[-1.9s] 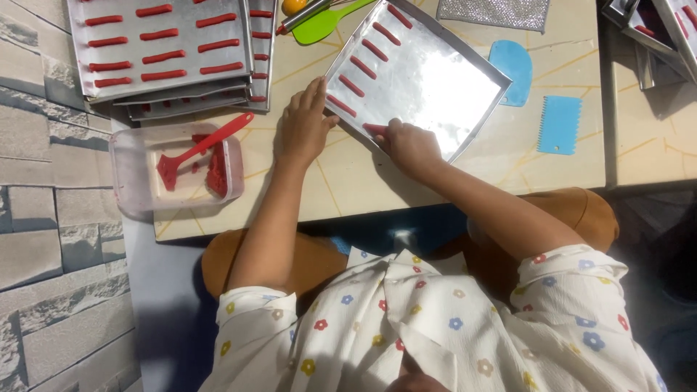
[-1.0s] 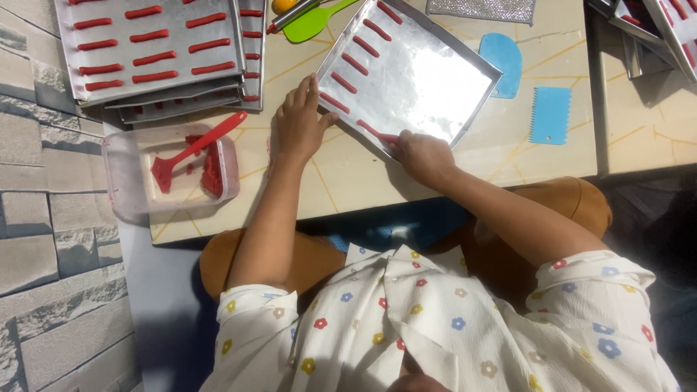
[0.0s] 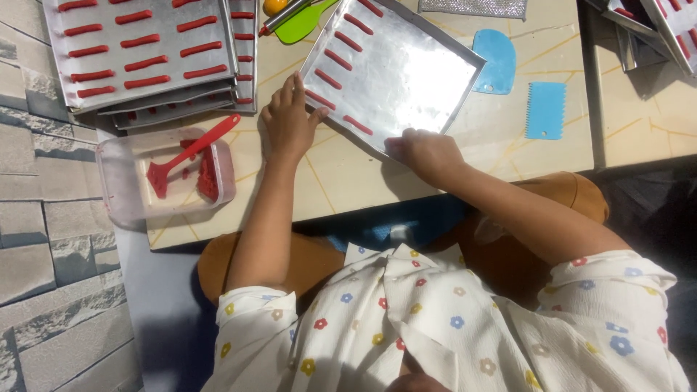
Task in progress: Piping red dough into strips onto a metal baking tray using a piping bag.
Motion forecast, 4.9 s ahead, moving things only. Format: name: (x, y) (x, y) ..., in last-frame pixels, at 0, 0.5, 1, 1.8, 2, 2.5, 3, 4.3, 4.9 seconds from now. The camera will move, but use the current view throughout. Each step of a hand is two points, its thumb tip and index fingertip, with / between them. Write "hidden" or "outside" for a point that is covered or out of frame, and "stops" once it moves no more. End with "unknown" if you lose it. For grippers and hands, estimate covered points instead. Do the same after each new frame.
clear piping bag of red dough: (401, 146) (407, 150) (417, 159) (442, 144) (373, 100) (383, 107) (401, 117) (439, 135) (455, 141)
right hand: (391, 152)/(403, 150) (407, 160)/(402, 153) (427, 165)/(410, 159) (386, 107)/(388, 104) (366, 109)/(374, 108) (385, 119)/(394, 115) (401, 141)/(404, 125) (444, 143)/(445, 141) (391, 78)/(403, 80)

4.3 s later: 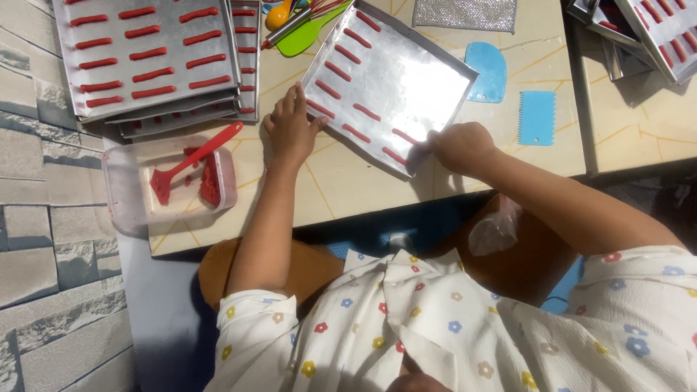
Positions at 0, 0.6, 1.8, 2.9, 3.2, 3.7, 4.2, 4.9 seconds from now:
clear piping bag of red dough: (436, 142) (451, 147) (411, 104) (483, 171) (489, 176) (479, 129) (439, 122) (444, 125)
right hand: (440, 149)/(442, 148) (388, 87)/(399, 89) (409, 126)/(416, 116) (432, 135)/(444, 131) (442, 128)/(453, 134) (457, 89)/(437, 90) (381, 77)/(400, 69) (414, 87)/(419, 93)

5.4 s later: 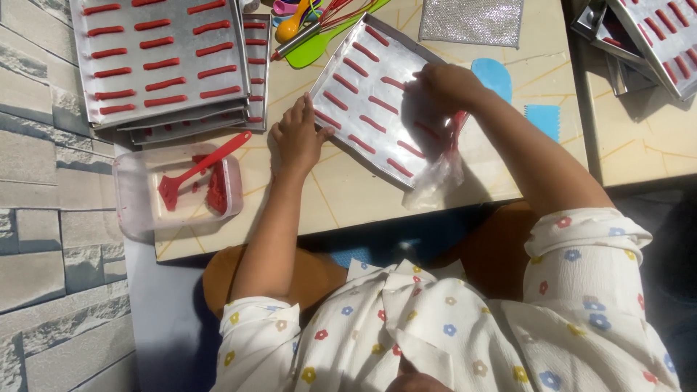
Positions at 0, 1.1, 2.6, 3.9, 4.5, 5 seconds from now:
clear piping bag of red dough: (457, 122) (387, 131) (399, 163) (406, 64) (417, 69) (476, 146)
left hand: (332, 127)/(309, 96) (390, 158)/(403, 177) (406, 173)/(416, 194) (355, 141)/(309, 95) stops
right hand: (419, 100)/(427, 101) (370, 137)/(372, 146) (385, 136)/(377, 136) (406, 66)/(418, 68) (417, 73)/(421, 79) (433, 88)/(424, 83)

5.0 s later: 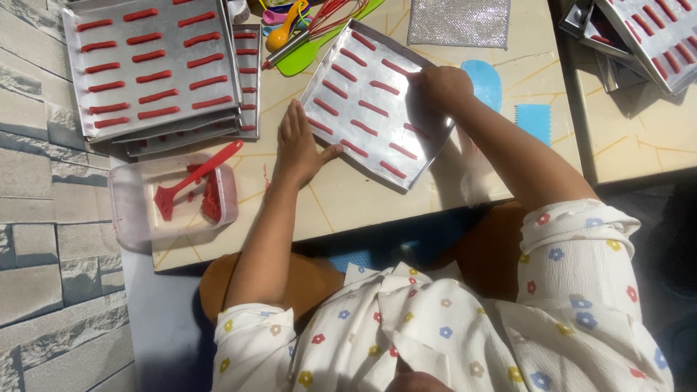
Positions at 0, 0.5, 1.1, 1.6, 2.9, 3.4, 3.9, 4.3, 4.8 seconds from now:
clear piping bag of red dough: (468, 147) (494, 147) (484, 171) (488, 174) (492, 143) (426, 160) (383, 133) (381, 141) (390, 144)
left hand: (347, 145)/(297, 101) (348, 146)/(299, 101) (343, 147)/(301, 105) (345, 146)/(301, 105) (349, 145)/(302, 102) (388, 172)/(386, 141) (378, 152)/(385, 156) (384, 165)/(394, 167) (396, 171)/(404, 172)
right hand: (423, 91)/(414, 86) (437, 93)/(433, 89) (423, 118)/(434, 111) (425, 122)/(440, 116) (473, 99)/(458, 89) (412, 130)/(396, 120) (373, 147)/(366, 153) (376, 147)/(369, 153) (392, 141)/(383, 146)

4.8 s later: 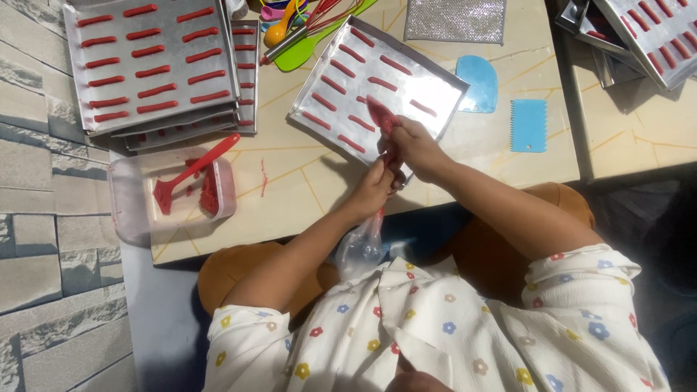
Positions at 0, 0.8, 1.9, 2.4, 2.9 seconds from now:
clear piping bag of red dough: (388, 136) (426, 150) (435, 84) (435, 86) (445, 91)
left hand: (393, 163)/(401, 164) (421, 204)/(416, 201) (348, 136)/(301, 91) stops
right hand: (389, 133)/(380, 138) (415, 115)/(404, 121) (450, 95)/(452, 84) (447, 96)/(449, 85) (462, 99)/(458, 89)

